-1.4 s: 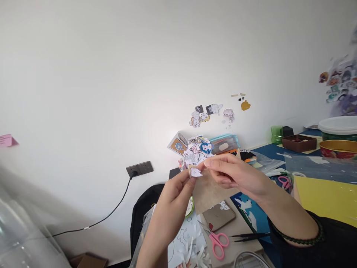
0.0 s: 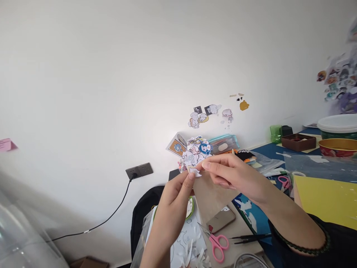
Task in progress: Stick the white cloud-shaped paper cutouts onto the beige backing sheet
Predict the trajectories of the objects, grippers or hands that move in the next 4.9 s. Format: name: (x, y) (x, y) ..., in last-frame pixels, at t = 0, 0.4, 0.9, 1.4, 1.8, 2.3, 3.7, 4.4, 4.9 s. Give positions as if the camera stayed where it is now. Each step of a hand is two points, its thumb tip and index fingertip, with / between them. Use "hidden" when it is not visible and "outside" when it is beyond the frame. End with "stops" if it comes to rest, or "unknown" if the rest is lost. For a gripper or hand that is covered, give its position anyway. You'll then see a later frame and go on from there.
beige backing sheet: (213, 192) (213, 193) (207, 199) (209, 195) (220, 199) (196, 175) (204, 173) (207, 187) (204, 188)
small white paper cutout: (195, 173) (196, 172) (195, 172) (192, 174) (196, 171) (170, 163) (172, 163) (184, 168) (181, 168)
black tweezers: (250, 238) (250, 238) (250, 238) (250, 238) (250, 238) (250, 238) (191, 172) (210, 164) (207, 166)
left hand: (199, 172)/(210, 177) (200, 174)/(206, 189) (200, 174)/(210, 183) (193, 174)/(204, 184) (200, 176)/(206, 170) (176, 167)/(178, 160) (178, 166)/(182, 162) (187, 170)/(193, 164) (185, 172)/(192, 162)
right hand: (203, 162)/(204, 180) (202, 169)/(200, 180) (203, 175)/(196, 174) (204, 174)/(202, 171) (208, 170)/(206, 165) (249, 226)/(245, 228) (203, 173)/(193, 175) (215, 164)/(208, 162) (215, 164)/(208, 163)

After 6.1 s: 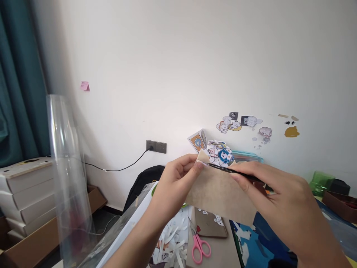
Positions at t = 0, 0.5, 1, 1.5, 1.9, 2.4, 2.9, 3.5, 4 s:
beige backing sheet: (221, 194) (222, 194) (221, 199) (212, 188) (211, 188) (210, 186) (196, 177) (221, 162) (221, 165)
small white paper cutout: (202, 163) (205, 166) (208, 163) (210, 162) (210, 162) (210, 163) (218, 174) (296, 263) (284, 259)
black tweezers: (237, 173) (235, 174) (234, 173) (235, 172) (235, 172) (235, 173) (239, 178) (300, 228) (294, 228)
left hand: (205, 162)/(211, 157) (205, 160)/(215, 156) (207, 162)/(215, 155) (208, 163)/(219, 156) (209, 165)/(221, 159) (208, 165)/(222, 159) (211, 177)/(215, 171) (208, 194)/(201, 212) (211, 198)/(211, 205)
right hand: (237, 176)/(231, 173) (236, 174)/(233, 183) (236, 174)/(227, 175) (238, 173)/(235, 178) (240, 175)/(236, 179) (239, 177)/(234, 180) (246, 181)/(244, 191) (296, 218)/(291, 231) (290, 217)/(289, 229)

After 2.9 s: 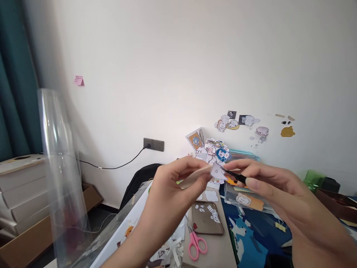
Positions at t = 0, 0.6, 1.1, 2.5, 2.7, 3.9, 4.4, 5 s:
beige backing sheet: (195, 176) (221, 161) (221, 164) (225, 203) (225, 202) (224, 198) stops
small white paper cutout: (218, 173) (295, 262) (283, 258) (223, 175) (223, 175) (221, 180) stops
black tweezers: (239, 177) (299, 228) (293, 227) (250, 182) (250, 181) (255, 188) (258, 189) (259, 191)
left hand: (210, 176)/(215, 170) (208, 194)/(200, 211) (210, 198)/(210, 204) (224, 181)/(225, 188) (224, 180)/(227, 190) (217, 173)/(228, 183) (221, 175)/(229, 183) (221, 175)/(227, 179)
right hand: (246, 180)/(243, 190) (295, 218)/(291, 231) (290, 216)/(288, 228) (256, 184)/(255, 195) (256, 184)/(253, 194) (255, 189)/(252, 196) (256, 188)/(254, 197) (254, 191)/(252, 196)

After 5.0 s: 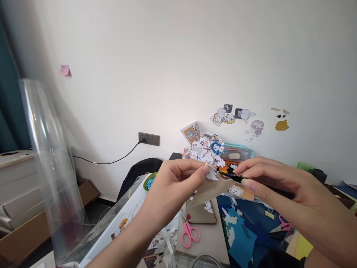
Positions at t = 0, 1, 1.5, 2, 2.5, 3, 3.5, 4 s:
beige backing sheet: (211, 190) (210, 191) (213, 194) (202, 185) (202, 185) (203, 191) (205, 193) (207, 195)
small white paper cutout: (211, 174) (208, 175) (200, 169) (204, 171) stops
black tweezers: (248, 182) (243, 185) (255, 190) (239, 187) (239, 186) (237, 186) stops
left hand: (211, 168)/(218, 171) (208, 166)/(213, 176) (199, 161)/(202, 175) (204, 163)/(210, 173) (205, 164)/(211, 173) (204, 163)/(211, 175) (204, 164)/(213, 174) (204, 164)/(215, 175)
right hand: (243, 182)/(241, 187) (241, 187)/(238, 189) (256, 193)/(253, 200) (239, 189)/(239, 197) (239, 187)/(240, 200) (237, 184)/(239, 198) stops

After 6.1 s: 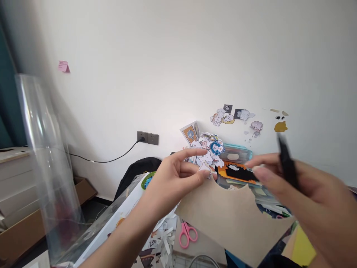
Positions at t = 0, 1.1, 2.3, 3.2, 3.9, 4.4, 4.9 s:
beige backing sheet: (234, 221) (228, 223) (223, 220) (218, 219) (216, 215) (221, 215) (222, 215)
small white paper cutout: (207, 171) (215, 176) (217, 178) (214, 178) (212, 175) stops
black tweezers: (288, 164) (251, 162) (251, 168) (239, 172) (234, 174) stops
left hand: (213, 169)/(207, 153) (223, 179)/(213, 163) (220, 188)/(213, 189) (216, 177)/(213, 182) (220, 177)/(215, 174) (215, 174)/(215, 175) (218, 173)/(215, 163)
right hand: (256, 175)/(247, 170) (222, 171)/(228, 183) (222, 175)/(228, 186) (217, 184)/(224, 190) (213, 181)/(222, 190) (211, 177)/(217, 187) (212, 178)/(219, 187)

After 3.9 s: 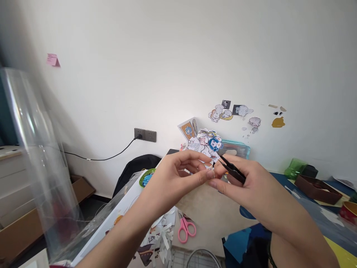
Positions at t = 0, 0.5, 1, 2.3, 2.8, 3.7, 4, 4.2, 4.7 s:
beige backing sheet: (215, 212) (220, 212) (221, 212) (215, 215) (219, 212) (187, 163) (190, 158) (195, 159) (198, 164)
small white paper cutout: (210, 171) (211, 171) (211, 171) (207, 172) (210, 169) (162, 134) (164, 134) (168, 134) (171, 138)
black tweezers: (233, 170) (236, 169) (235, 169) (227, 168) (234, 168) (248, 156) (237, 157) (244, 157) (245, 160)
left hand: (219, 173)/(214, 170) (214, 170)/(214, 172) (217, 169)/(214, 160) (210, 163)/(209, 154) (210, 169)/(206, 159) (167, 133)/(161, 129) (170, 133)/(164, 127) (174, 136)/(168, 127) (173, 137)/(176, 138)
right hand: (212, 178)/(221, 186) (210, 174)/(216, 184) (210, 174)/(218, 184) (207, 175)/(217, 184) (213, 173)/(225, 183) (226, 157)/(223, 154) (219, 160)/(221, 166) (225, 161)/(230, 167) (229, 164)/(234, 174)

